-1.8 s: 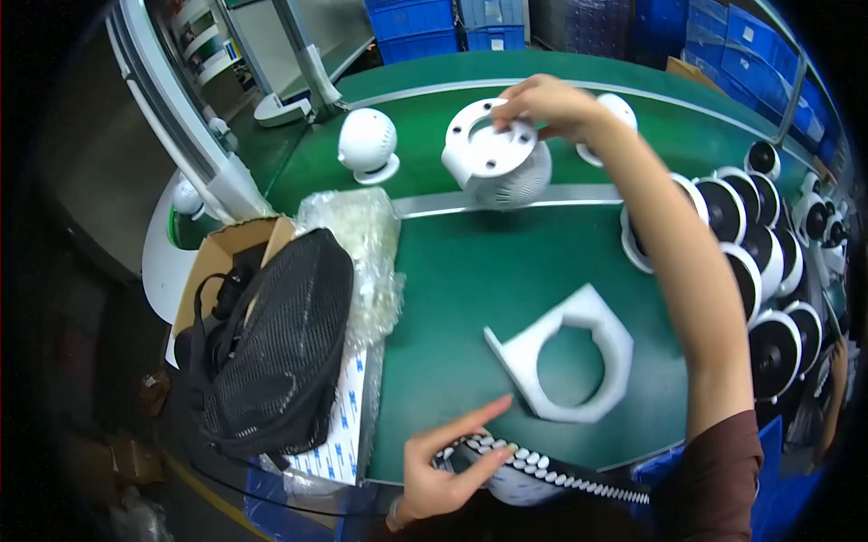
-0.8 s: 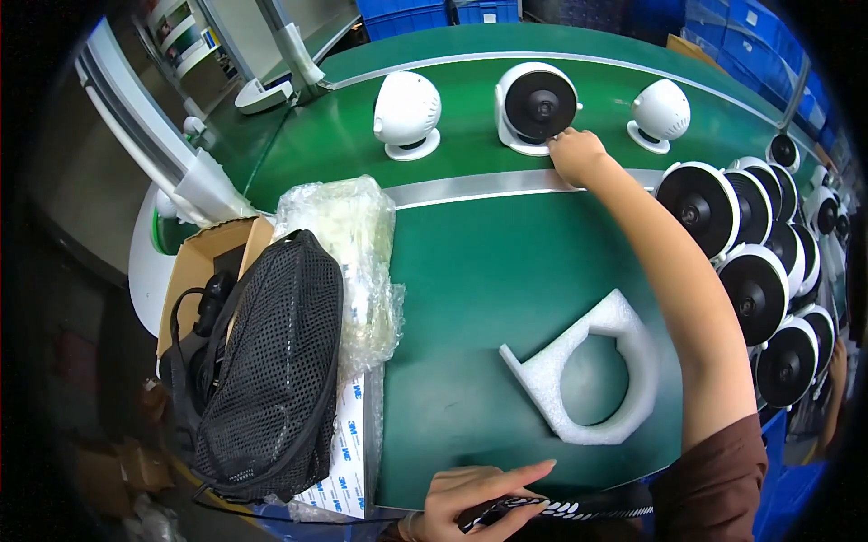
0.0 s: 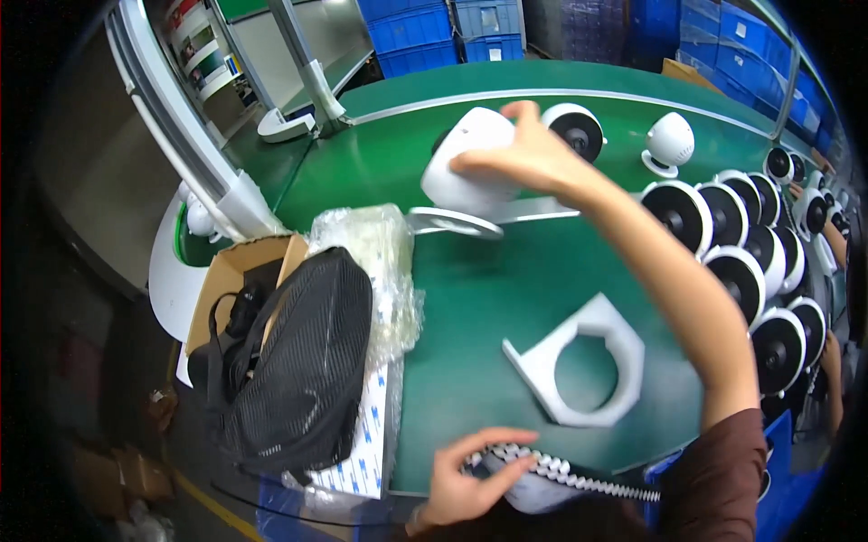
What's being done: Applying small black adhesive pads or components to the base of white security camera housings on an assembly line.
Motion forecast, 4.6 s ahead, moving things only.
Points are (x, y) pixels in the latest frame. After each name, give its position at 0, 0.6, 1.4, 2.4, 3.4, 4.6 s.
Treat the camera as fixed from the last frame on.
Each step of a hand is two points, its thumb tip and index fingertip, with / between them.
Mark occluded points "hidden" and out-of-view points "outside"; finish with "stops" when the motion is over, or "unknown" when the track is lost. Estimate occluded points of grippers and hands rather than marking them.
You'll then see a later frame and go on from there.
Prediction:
white round camera housing with black face: (471, 171) (600, 364) (612, 382) stops
3M backing sheet of adhesive pads: (540, 478) (571, 480) (573, 513) (566, 523) (567, 524) (563, 497)
small round black adhesive pad: hidden hidden hidden hidden (583, 490) (583, 427)
left hand: (530, 458)/(529, 436) (558, 439)/(549, 426) (563, 493)/(581, 462) (574, 492)/(573, 491) (567, 489)/(571, 492) (572, 446)/(566, 441)
right hand: (457, 164)/(510, 114) (595, 306)/(612, 318) (591, 502)/(594, 490) (605, 492)/(612, 487) (601, 492)/(609, 489) (606, 423)/(609, 422)

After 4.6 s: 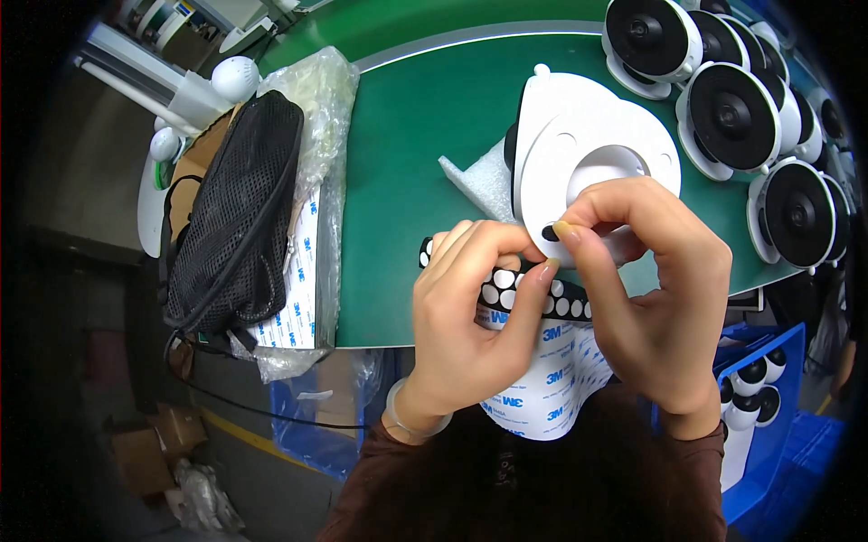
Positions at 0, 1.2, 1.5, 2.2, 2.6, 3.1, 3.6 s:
3M backing sheet of adhesive pads: (536, 350) (540, 393) (547, 389) (545, 375) (555, 356) (561, 351) (562, 349)
small round black adhesive pad: hidden hidden (578, 343) (572, 326) (646, 250) (635, 244) (637, 246)
left hand: (543, 270)/(532, 259) (546, 350)/(552, 349) (553, 343)/(559, 342) (545, 327)/(550, 326) (540, 302)/(541, 291) (558, 298)/(558, 290) (563, 299)/(561, 287)
right hand: (584, 227)/(587, 223) (594, 356)/(602, 346) (598, 351)/(607, 341) (595, 337)/(599, 328) (669, 247)/(671, 245) (651, 242)/(657, 234) (651, 245)/(655, 239)

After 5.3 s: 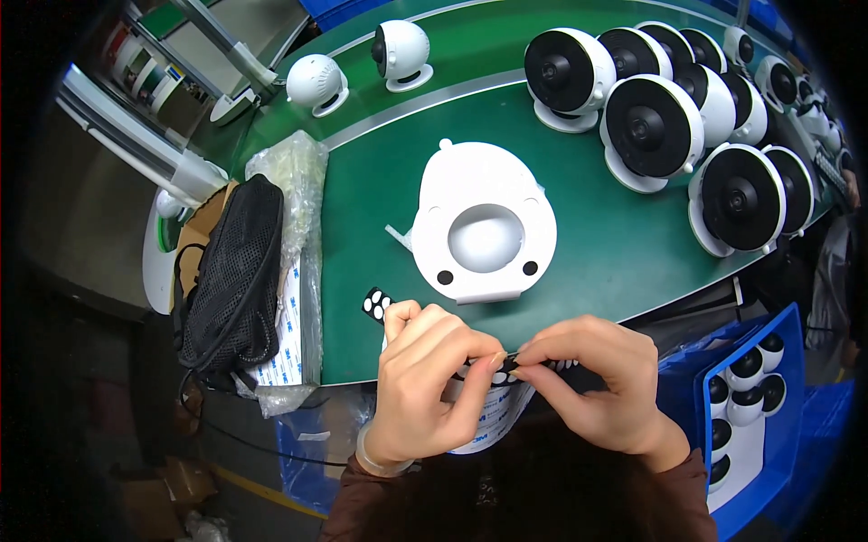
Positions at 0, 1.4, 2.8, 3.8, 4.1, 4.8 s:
3M backing sheet of adhesive pads: (494, 396) (498, 372) (494, 381) (489, 383) (487, 380) (483, 349)
small round black adhesive pad: (511, 360) (561, 227) (537, 200) stops
small round black adhesive pad: hidden hidden hidden (503, 343) (507, 336) (455, 212)
left hand: (491, 355)/(491, 361) (455, 320)/(453, 327) (471, 373)/(473, 352) (479, 346)/(480, 345) (474, 337)/(475, 337) (475, 308)/(470, 303)
right hand: (529, 369)/(531, 356) (581, 225)/(582, 214) (523, 363)/(515, 342) (523, 348)/(525, 338) (529, 350)/(524, 338) (481, 204)/(483, 196)

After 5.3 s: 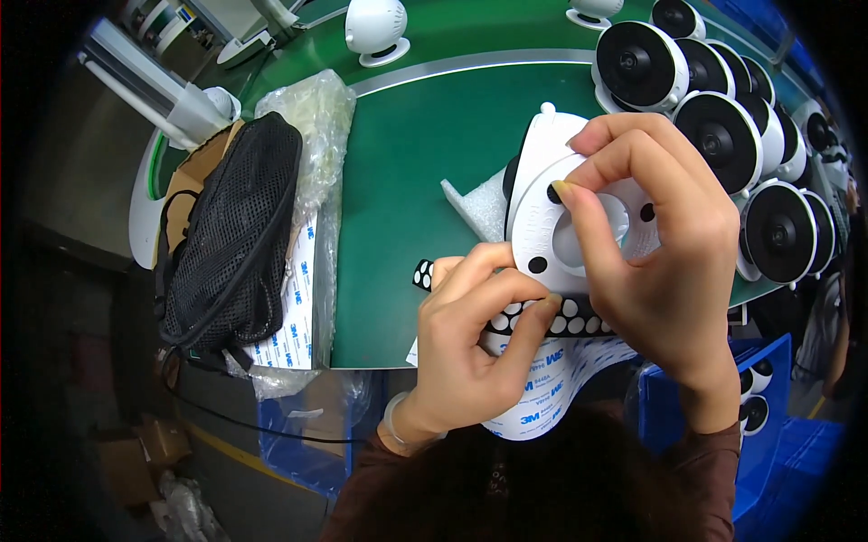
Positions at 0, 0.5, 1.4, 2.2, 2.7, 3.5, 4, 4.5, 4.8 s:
white round camera housing with black face: (572, 203) (578, 205) (533, 132) (412, 23) (465, 9) stops
white round camera housing with black face: (376, 28) (376, 28) (376, 28) (376, 28) outside (585, 210) (557, 195) (551, 192) (551, 192)
3M backing sheet of adhesive pads: (547, 359) (553, 355) (515, 368) (480, 353) (535, 367) (569, 350) (551, 354) (548, 365) (551, 376)
left hand: (545, 310)/(542, 299) (545, 314)/(543, 303) (456, 333)/(458, 321) (452, 346)/(444, 344) (466, 367)/(463, 365) (515, 334)/(517, 330) (527, 328)/(524, 320) (504, 361)/(503, 357) (506, 366)/(514, 354)
right hand: (586, 187)/(598, 181) (589, 199)/(596, 189) (472, 12)/(485, 35) (462, 51)/(436, 44) (510, 4)/outside (545, 136)/(527, 128) (578, 270)/(587, 116) (625, 265)/(631, 132) (607, 356)/(599, 323)

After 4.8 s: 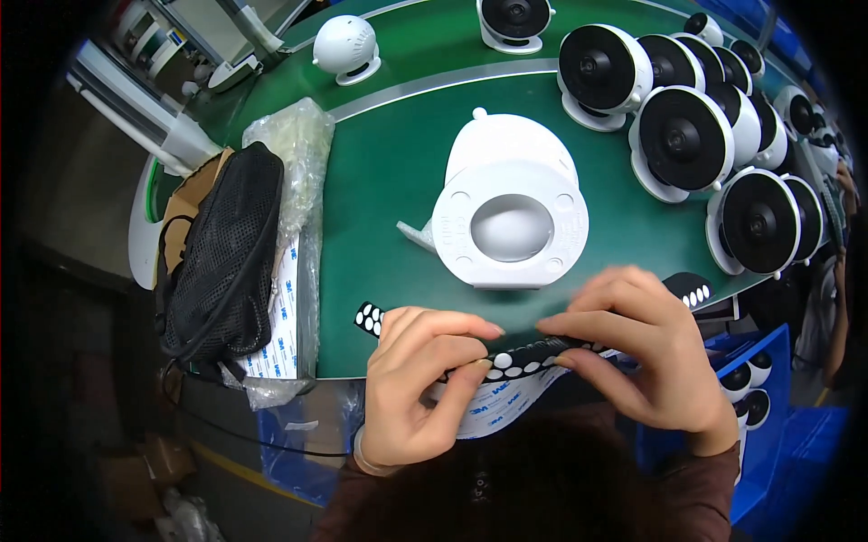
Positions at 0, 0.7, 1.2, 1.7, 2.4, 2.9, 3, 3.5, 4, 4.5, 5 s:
white round camera housing with black face: (511, 202) (511, 202) (511, 202) (523, 198) (536, 191) (532, 205) (533, 204) (533, 204) (533, 204) (524, 208) (526, 209)
3M backing sheet of adhesive pads: (513, 379) (515, 386) (510, 394) (506, 367) (502, 352) (494, 381) (510, 377) (517, 385) (515, 388) (524, 359) (525, 358)
small round black adhesive pad: hidden (519, 356) (515, 348) (509, 286) (499, 269) (492, 274) stops
small round black adhesive pad: hidden hidden hidden hidden hidden hidden hidden (526, 364) (522, 356) (576, 269) (573, 268)
left hand: (470, 370)/(476, 358) (490, 364)/(497, 358) (484, 358)/(489, 355) (487, 326)/(487, 312) (494, 309)/(494, 295) (474, 355)/(474, 339) (468, 362)/(485, 342) (483, 371)/(499, 363) (487, 358)/(497, 355) (505, 316)/(503, 313) (512, 310)/(505, 312)
right hand: (572, 358)/(558, 326) (547, 360)/(542, 350) (540, 353)/(537, 345) (530, 290)/(524, 285) (526, 265)/(521, 255) (559, 353)/(544, 321) (560, 365)/(546, 335) (551, 365)/(556, 353) (550, 357)/(549, 346) (598, 268)/(601, 258) (588, 268)/(594, 261)

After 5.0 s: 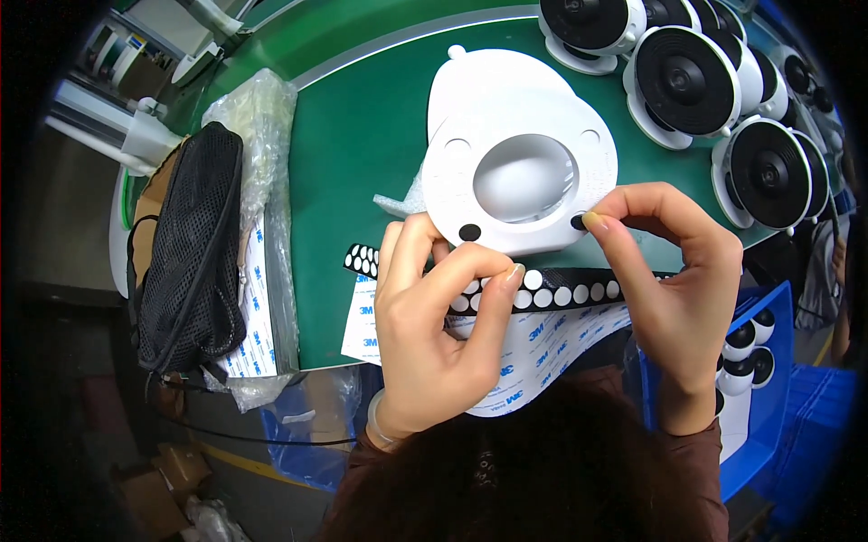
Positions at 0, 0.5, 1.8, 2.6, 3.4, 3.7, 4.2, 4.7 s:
3M backing sheet of adhesive pads: (529, 332) (522, 362) (538, 371) (536, 325) (531, 318) (533, 322) (534, 372) (535, 374)
small round black adhesive pad: hidden hidden (542, 323) (598, 143) (583, 140) stops
left hand: (509, 276)/(501, 279) (477, 339)/(476, 333) (514, 329)/(517, 322) (509, 275)/(501, 272) (509, 271)/(501, 269) (496, 280)/(491, 274) (495, 337)/(504, 321) (507, 315)/(514, 315)
right hand: (595, 222)/(602, 213) (627, 287)/(620, 244) (570, 323)/(577, 316) (622, 140)/(615, 140) (604, 134)/(609, 134) (629, 117)/(636, 82) (576, 332)/(569, 319) (570, 319)/(575, 310)

